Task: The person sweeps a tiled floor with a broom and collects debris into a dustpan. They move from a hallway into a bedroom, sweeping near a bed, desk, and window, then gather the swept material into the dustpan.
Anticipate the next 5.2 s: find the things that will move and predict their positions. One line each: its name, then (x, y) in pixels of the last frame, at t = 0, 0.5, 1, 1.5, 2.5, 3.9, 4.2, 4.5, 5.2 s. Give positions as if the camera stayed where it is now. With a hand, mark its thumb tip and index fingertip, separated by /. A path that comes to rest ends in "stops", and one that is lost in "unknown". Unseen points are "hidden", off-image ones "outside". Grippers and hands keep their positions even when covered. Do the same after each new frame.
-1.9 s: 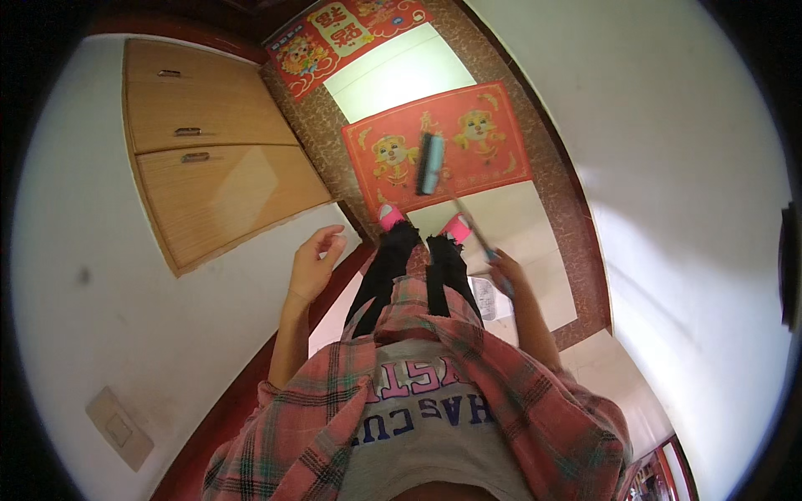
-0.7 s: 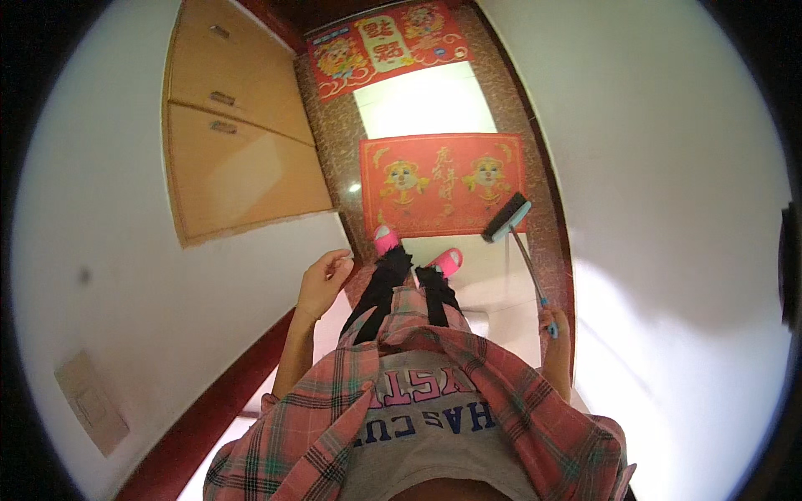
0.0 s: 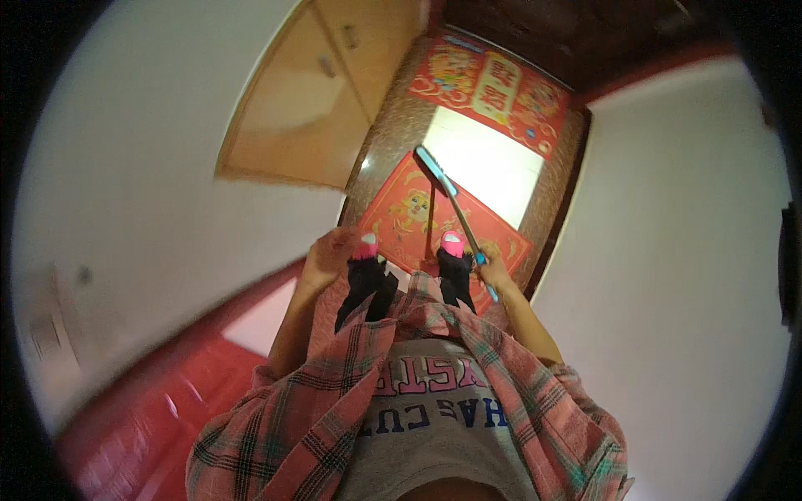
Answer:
blue broom with metal handle: (460, 215) (413, 184) (447, 146) (391, 287) (444, 167) (401, 253) (451, 202) (423, 287) (420, 299)
left hand: (356, 241)/(354, 234) (381, 364)/(377, 358) (381, 348)/(376, 342) (375, 347)/(369, 341) (386, 356)/(380, 349) (393, 332)/(384, 326) (384, 347)/(377, 339) (364, 356)/(358, 348) (356, 351)/(356, 342)
right hand: (480, 269)/(479, 249) (427, 238)/(431, 233) (483, 183)/(477, 165) (459, 299)/(444, 283) (476, 198)/(468, 180) (476, 275)/(462, 263) (481, 245)/(474, 228) (473, 313)/(466, 297) (475, 326)/(466, 304)

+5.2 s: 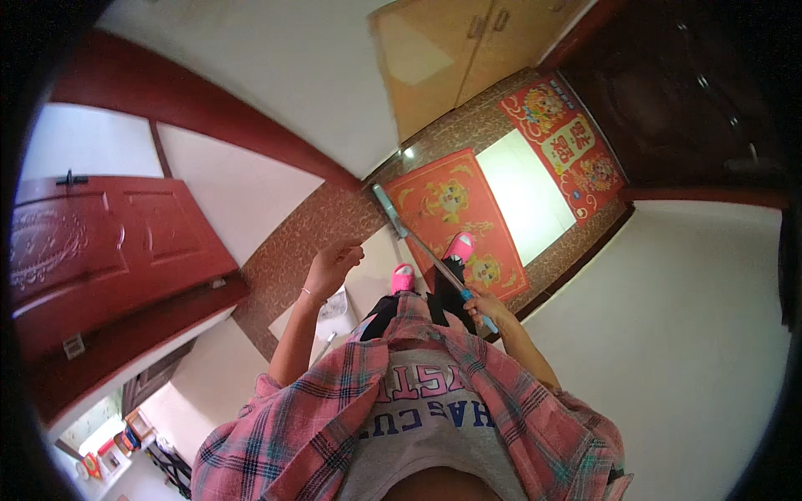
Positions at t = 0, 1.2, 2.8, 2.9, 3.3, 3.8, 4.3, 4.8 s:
blue broom with metal handle: (429, 254) (502, 174) (505, 275) (480, 311) (420, 357) (445, 340) (438, 358) (452, 333)
left hand: (359, 250)/(361, 246) (505, 135)/(501, 136) (507, 202)/(508, 198) (492, 203)/(493, 201) (494, 240)/(494, 237) (478, 229)/(481, 223) (485, 270)/(487, 261) (506, 265)/(508, 261)
right hand: (467, 305)/(466, 283) (487, 212)/(480, 212) (475, 289)/(471, 290) (440, 327)/(435, 329) (371, 346)/(370, 348) (404, 349)/(410, 345) (388, 365)/(397, 363) (408, 338)/(408, 338)

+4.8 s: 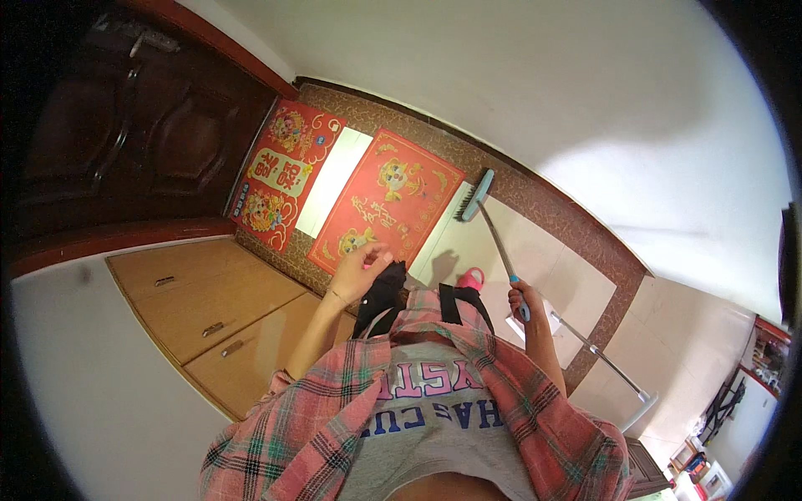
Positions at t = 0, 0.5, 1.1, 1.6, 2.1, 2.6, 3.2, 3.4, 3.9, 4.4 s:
blue broom with metal handle: (495, 235) (491, 217) (505, 213) (522, 234) (527, 235) (518, 242) (463, 318) (512, 282) (477, 310) (554, 276)
left hand: (386, 257)/(386, 248) (375, 275)/(372, 271) (417, 276)/(408, 268) (452, 283)/(443, 276) (468, 281)/(456, 273) (449, 307)/(440, 302) (441, 353)/(436, 346) (433, 357)/(428, 350) (461, 351)/(455, 343) (491, 343)/(483, 333)
right hand: (514, 282)/(514, 281) (503, 260)/(504, 259) (533, 244)/(534, 248) (544, 264)/(545, 268) (545, 263)/(547, 266) (542, 276)/(542, 278) (506, 323)/(497, 320) (551, 311)/(544, 300) (512, 324)/(506, 319) (571, 313)/(567, 303)

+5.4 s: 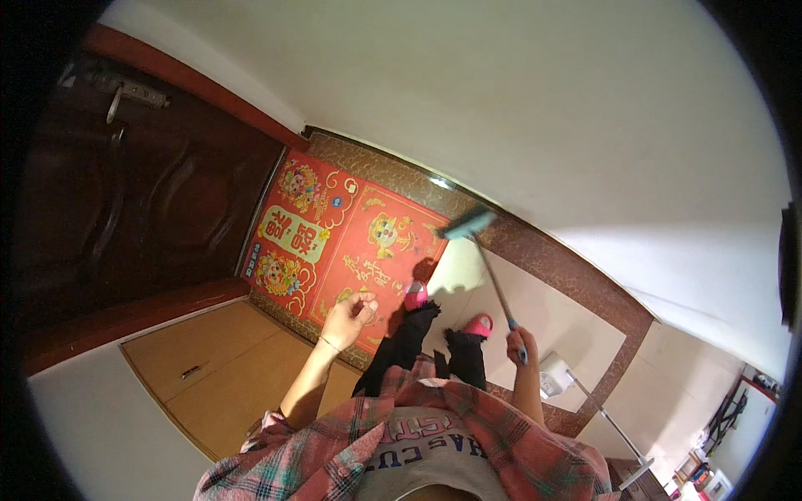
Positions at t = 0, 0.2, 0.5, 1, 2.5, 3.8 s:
blue broom with metal handle: (493, 277) (518, 296) (451, 256) (567, 310) (499, 289) (415, 227)
left hand: (374, 305)/(375, 298) (390, 296)/(387, 288) (394, 309)/(392, 301) (428, 310)/(422, 298) (478, 305)/(475, 291) (321, 242)/(323, 233)
right hand: (518, 325)/(521, 336) (504, 347)/(506, 347) (465, 308)/(468, 310) (571, 350)/(572, 356) (516, 358)/(514, 353) (425, 269)/(426, 277)

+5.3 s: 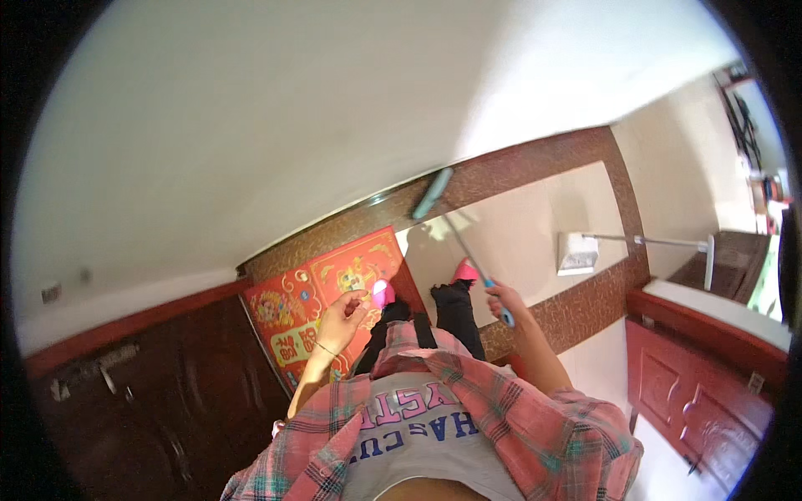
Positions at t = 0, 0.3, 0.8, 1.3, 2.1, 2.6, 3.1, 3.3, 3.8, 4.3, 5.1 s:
blue broom with metal handle: (461, 240) (523, 239) (549, 271) (501, 354) (516, 335) (507, 303) (512, 358) (524, 334) (524, 339) (552, 345) (424, 373)
white long-handled dustpan: (578, 253) (578, 253) (578, 253) (578, 253) (571, 250) (539, 219) (559, 230) (566, 232) (571, 241) (567, 248) (560, 245)
left hand: (366, 305)/(364, 295) (436, 269)/(431, 258) (566, 223)/(563, 210) (690, 270)/(712, 265) (688, 231)/(683, 207) (678, 216)/(671, 200) (688, 226)/(674, 211) (687, 228)/(673, 213) (675, 227)/(660, 212) (680, 238)/(696, 228) (438, 389)/(439, 384)
right hand: (494, 290)/(491, 279) (539, 280)/(535, 276) (532, 345)/(539, 328) (465, 373)/(455, 367) (479, 338)/(472, 331) (485, 287)/(478, 288) (488, 347)/(482, 338) (504, 321)/(497, 314) (501, 318)/(494, 310) (535, 318)/(530, 314) (195, 351)/(184, 350)

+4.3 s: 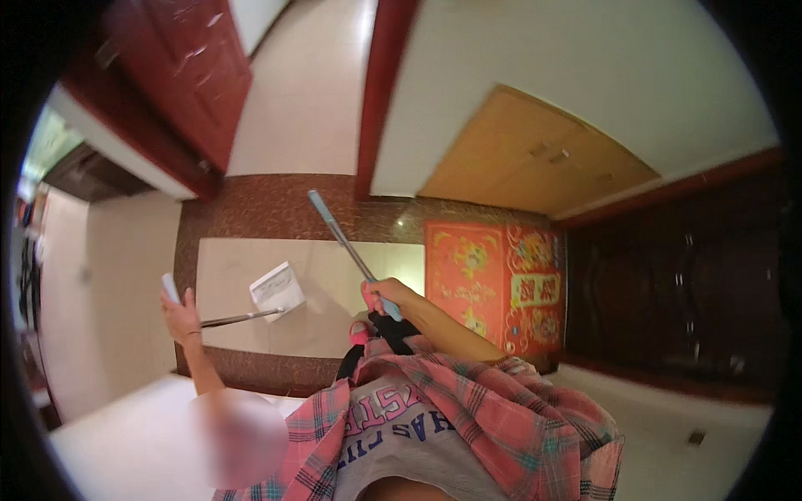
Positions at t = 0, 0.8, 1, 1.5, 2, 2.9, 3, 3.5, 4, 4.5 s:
blue broom with metal handle: (355, 254) (467, 268) (489, 293) (511, 277) (447, 268) (332, 169) (337, 158) (335, 103) (352, 107) (342, 37)
white long-handled dustpan: (277, 291) (284, 297) (286, 299) (291, 304) (291, 304) (277, 291) (273, 282) (256, 170) (279, 102) (297, 63)
left hand: (184, 293)/(160, 294) (463, 249)/(461, 255) (484, 275)/(483, 276) (500, 280)/(503, 286) (462, 285)/(467, 295) (184, 286)/(183, 305) (176, 265)/(174, 284) (196, 107)/(192, 124) (241, 35)/(236, 47) (275, 2)/(270, 10)
right hand: (364, 287)/(368, 293) (626, 339)/(634, 341) (672, 414)/(687, 408) (695, 417)/(705, 420) (485, 289)/(475, 312) (349, 192)/(348, 194) (344, 178)/(345, 180) (331, 117)/(332, 118) (357, 119)/(358, 118) (349, 45)/(350, 46)

